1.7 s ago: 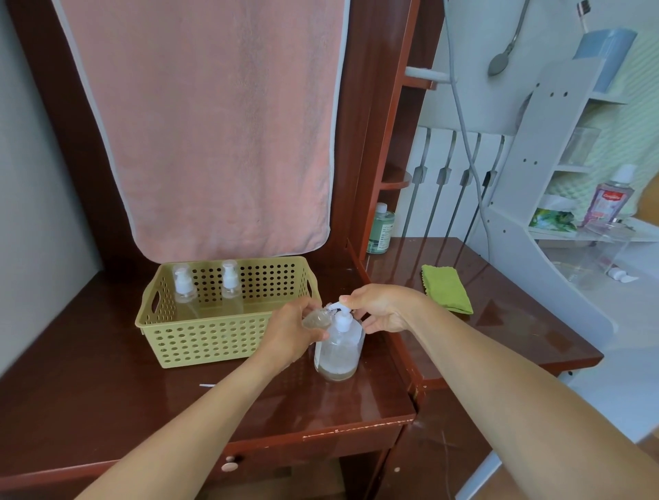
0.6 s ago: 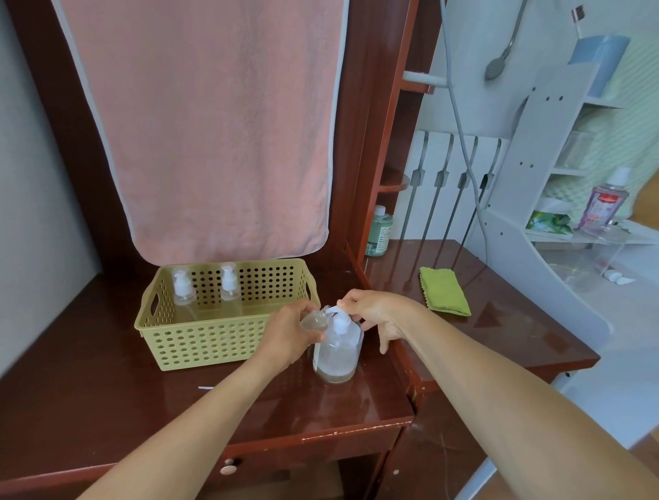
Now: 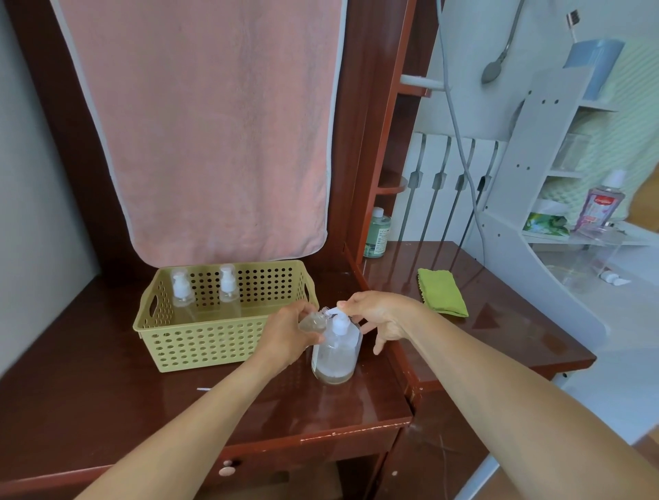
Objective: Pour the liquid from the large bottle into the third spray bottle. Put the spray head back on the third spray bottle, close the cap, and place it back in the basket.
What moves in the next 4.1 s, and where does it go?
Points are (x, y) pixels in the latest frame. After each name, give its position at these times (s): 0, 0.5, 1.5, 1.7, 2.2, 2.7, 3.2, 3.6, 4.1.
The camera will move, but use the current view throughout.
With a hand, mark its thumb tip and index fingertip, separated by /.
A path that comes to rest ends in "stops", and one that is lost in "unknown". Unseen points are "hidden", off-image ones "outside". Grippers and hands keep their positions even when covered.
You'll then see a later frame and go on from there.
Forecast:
small clear spray bottle: (313, 323) (313, 322) (314, 322) (309, 322) (244, 322) (207, 346) (196, 346) (210, 349) (208, 352)
blue spray head with tube: (204, 389) (204, 389) (204, 389) (204, 389) (204, 389) (210, 395) (150, 324) (132, 319) (106, 324)
left hand: (322, 337)/(318, 315) (323, 337)/(319, 317) (324, 335)/(319, 317) (323, 333)/(316, 316) (260, 328)/(253, 302) (223, 355)/(216, 324) (216, 357)/(205, 323) (231, 360)/(221, 322) (229, 361)/(221, 322)
right hand: (338, 307)/(342, 312) (339, 307)/(346, 310) (339, 300)/(345, 307) (343, 293)/(346, 305) (276, 376)/(275, 370) (249, 413)/(251, 402) (289, 320)/(284, 312) (273, 306)/(267, 301) (255, 305)/(255, 301)

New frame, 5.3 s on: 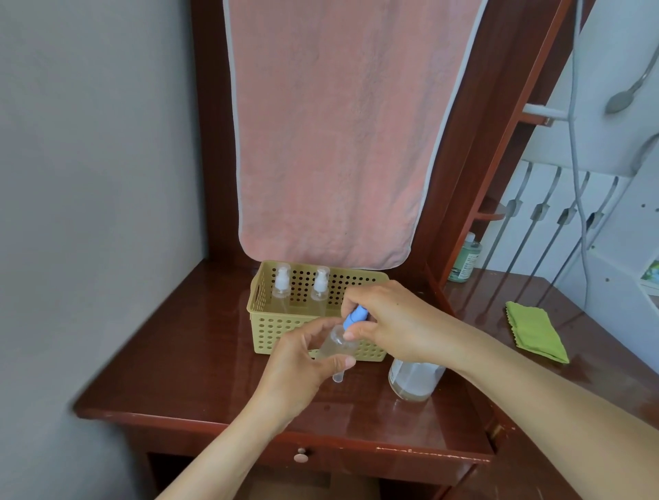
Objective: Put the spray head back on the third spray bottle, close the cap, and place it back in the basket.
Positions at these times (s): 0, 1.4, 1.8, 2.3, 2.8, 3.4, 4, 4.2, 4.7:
small clear spray bottle: (338, 345) (344, 335) (345, 334) (346, 333) (350, 331) (351, 330) (354, 330) (353, 330) (344, 328)
blue spray head with tube: (355, 318) (372, 308) (377, 308) (383, 309) (386, 308) (388, 307) (392, 302) (388, 305) (369, 300)
left hand: (356, 357)/(354, 319) (363, 347)/(359, 310) (364, 346)/(361, 311) (366, 345)/(363, 307) (368, 343)/(365, 307) (368, 343)/(367, 305) (372, 340)/(370, 306) (374, 339)/(369, 303) (366, 337)/(358, 302)
right hand: (339, 329)/(345, 324) (344, 321)/(352, 307) (340, 319)/(355, 313) (350, 319)/(367, 311) (355, 314)/(358, 301) (360, 311)/(351, 297) (348, 307)/(358, 302) (349, 309)/(349, 302) (339, 311)/(338, 298)

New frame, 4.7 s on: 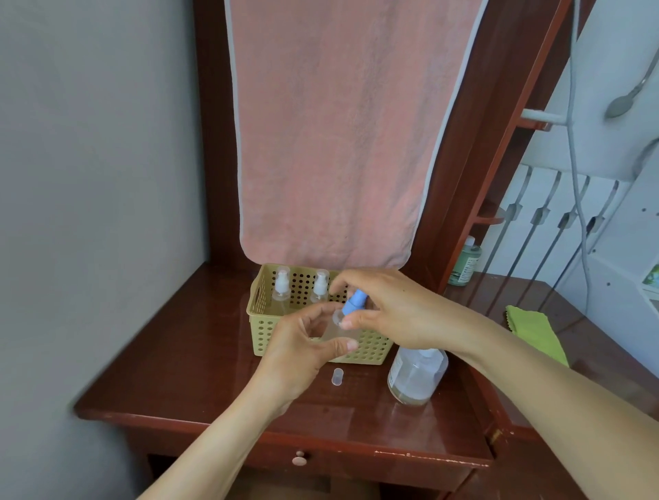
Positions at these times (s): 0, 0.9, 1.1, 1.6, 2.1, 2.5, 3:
small clear spray bottle: (341, 332) (302, 343) (309, 342) (328, 345) (332, 336) (353, 292) (351, 310)
blue spray head with tube: (354, 303) (310, 312) (316, 312) (336, 318) (339, 301) (369, 262) hidden
small clear cap: (338, 376) (347, 319) (349, 309) (339, 306) (342, 296) (372, 257) hidden
left hand: (363, 341)/(356, 306) (317, 347)/(310, 315) (323, 347)/(316, 315) (344, 349)/(339, 316) (349, 341)/(344, 312) (331, 330)/(322, 303) (311, 359)/(311, 336)
right hand: (336, 315)/(336, 302) (337, 368)/(331, 364) (352, 302)/(353, 303) (336, 298)/(336, 296) (331, 312)/(332, 286) (357, 266)/(369, 247) (365, 281)/(359, 273)

